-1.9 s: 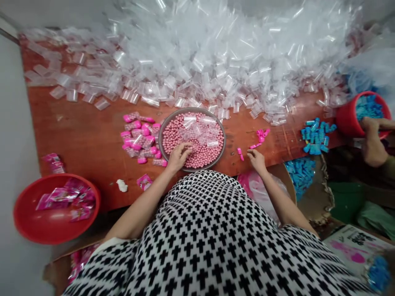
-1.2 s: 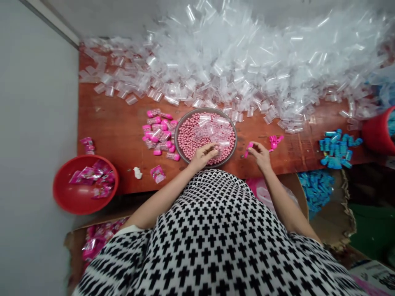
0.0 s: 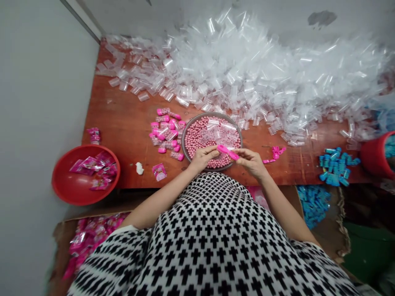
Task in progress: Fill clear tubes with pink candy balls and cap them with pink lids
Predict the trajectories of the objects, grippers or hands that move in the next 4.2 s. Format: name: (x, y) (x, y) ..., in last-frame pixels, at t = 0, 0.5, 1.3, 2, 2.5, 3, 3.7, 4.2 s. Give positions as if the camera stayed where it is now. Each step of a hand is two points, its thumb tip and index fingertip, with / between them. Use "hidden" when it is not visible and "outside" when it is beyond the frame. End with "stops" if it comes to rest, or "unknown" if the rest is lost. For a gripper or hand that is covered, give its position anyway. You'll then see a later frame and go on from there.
clear candy tube: (214, 150) (221, 156) hidden hidden hidden hidden hidden hidden
clear candy tube: hidden hidden hidden (204, 141) (215, 144) (214, 145) (217, 156) (205, 143)
pink lid: (268, 161) (268, 161) (268, 161) (269, 161) (263, 159) (234, 180) (233, 173) (232, 169)
left hand: (220, 151)/(222, 146) (226, 158)/(230, 155) (200, 139)/(198, 136) (206, 151)/(205, 155) (217, 148)/(218, 145) (217, 147)/(217, 144) (221, 160)/(220, 156) (210, 154)/(211, 158)
right hand: (236, 160)/(234, 150) (229, 156)/(223, 157) (220, 153)/(218, 153) (272, 159)/(270, 159) (265, 158)/(263, 158) (233, 184)/(227, 180) (226, 159)/(226, 163) (232, 173)/(229, 167)

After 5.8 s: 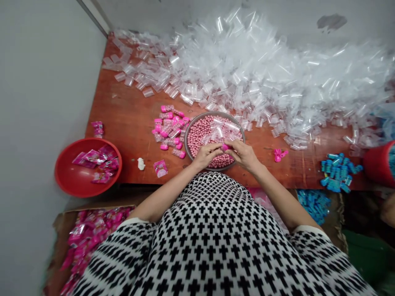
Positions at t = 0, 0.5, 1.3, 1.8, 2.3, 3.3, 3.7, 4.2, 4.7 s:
clear candy tube: (218, 148) (219, 151) (219, 154) (184, 129) hidden hidden hidden hidden hidden
pink lid: (225, 147) (225, 151) (227, 155) (192, 126) hidden hidden hidden hidden hidden
clear candy tube: hidden hidden hidden hidden (211, 136) (214, 148) (219, 144) (226, 151) (224, 157)
pink lid: hidden hidden hidden hidden hidden (287, 153) (276, 155) (235, 151) (231, 157)
left hand: (223, 151)/(226, 147) (225, 153)/(227, 149) (223, 157)/(226, 153) (192, 132)/(193, 126) (208, 142)/(209, 142) (215, 148)/(215, 146) (222, 147)/(221, 142) (230, 156)/(232, 151) (229, 160)/(231, 157)
right hand: (226, 151)/(222, 144) (226, 155)/(223, 148) (228, 155)/(224, 154) (220, 151)/(215, 152) (230, 157)/(228, 157) (288, 156)/(287, 154) (276, 153)/(278, 157) (236, 155)/(232, 147) (230, 161)/(228, 156)

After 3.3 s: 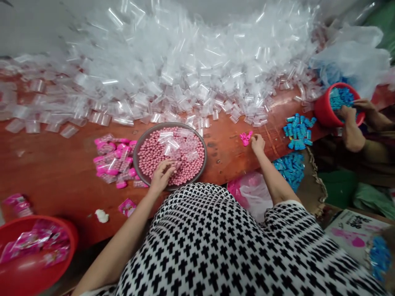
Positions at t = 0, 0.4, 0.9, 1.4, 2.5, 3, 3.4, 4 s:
clear candy tube: (173, 165) (171, 164) (179, 170) (179, 179) (174, 179) (116, 160) hidden hidden
pink lid: (251, 136) (241, 142) (184, 170) (186, 175) (183, 177) hidden hidden hidden
clear candy tube: hidden hidden hidden hidden hidden hidden (174, 157) (170, 164)
left hand: (173, 167)/(174, 163) (173, 168)/(175, 158) (184, 176)/(187, 167) (184, 181)/(188, 174) (179, 180)/(183, 173) (131, 165)/(131, 157) (178, 163)/(174, 154) (174, 166)/(172, 159)
right hand: (252, 139)/(251, 136) (240, 140)/(243, 144) (187, 175)/(180, 167) (187, 181)/(184, 175) (180, 175)/(179, 176) (182, 167)/(182, 167) (186, 166)/(186, 162) (175, 164)/(173, 159)

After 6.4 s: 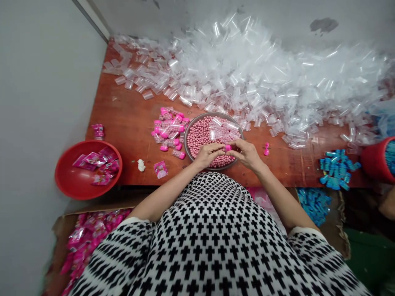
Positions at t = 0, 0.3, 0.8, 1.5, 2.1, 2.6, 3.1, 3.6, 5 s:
clear candy tube: (221, 149) (220, 152) (220, 146) (221, 152) (179, 126) hidden hidden hidden hidden
pink lid: (228, 148) (227, 152) (233, 147) (229, 152) (186, 127) hidden hidden hidden hidden
clear candy tube: hidden hidden hidden hidden hidden (212, 130) (207, 139) (231, 145) (220, 142)
pink lid: (267, 149) (267, 149) (267, 149) (267, 149) (267, 149) (267, 149) (267, 149) (267, 149) (258, 151)
left hand: (226, 152)/(228, 148) (226, 155)/(229, 152) (226, 148)/(228, 143) (226, 153)/(228, 150) (190, 132)/(192, 126) (214, 136)/(213, 131) (209, 141)/(210, 142) (233, 148)/(229, 145) (221, 146)/(220, 142)
right hand: (227, 153)/(227, 148) (226, 155)/(228, 155) (236, 148)/(232, 142) (226, 147)/(223, 151) (226, 143)/(222, 146) (235, 147)/(233, 148) (248, 147)/(246, 148) (233, 150)/(231, 148) (255, 148)/(258, 149)

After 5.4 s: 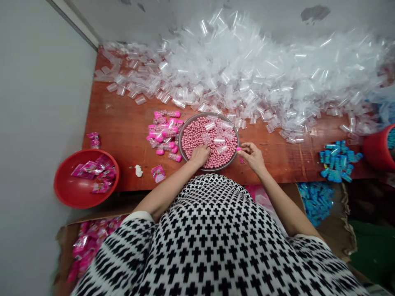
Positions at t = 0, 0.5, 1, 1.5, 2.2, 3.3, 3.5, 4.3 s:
clear candy tube: (206, 144) (209, 147) (212, 151) (213, 153) (205, 150) (155, 138) hidden hidden
pink lid: (239, 153) (226, 148) (219, 149) (220, 152) (219, 148) (164, 137) hidden hidden
left hand: (209, 151)/(210, 153) (210, 150)/(212, 146) (216, 154)/(220, 150) (219, 156)/(223, 152) (210, 150)/(212, 144) (160, 138)/(164, 136) unknown
right hand: (238, 151)/(241, 147) (225, 149)/(224, 143) (218, 155)/(218, 153) (221, 156)/(219, 152) (233, 151)/(227, 144) (179, 150)/(180, 153) (174, 159)/(177, 161) (155, 144)/(153, 149)

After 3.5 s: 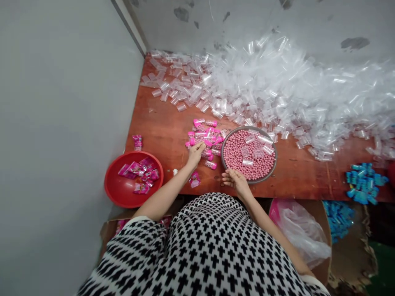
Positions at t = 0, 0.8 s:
right hand: (231, 168)/(227, 170) (221, 155)/(217, 159)

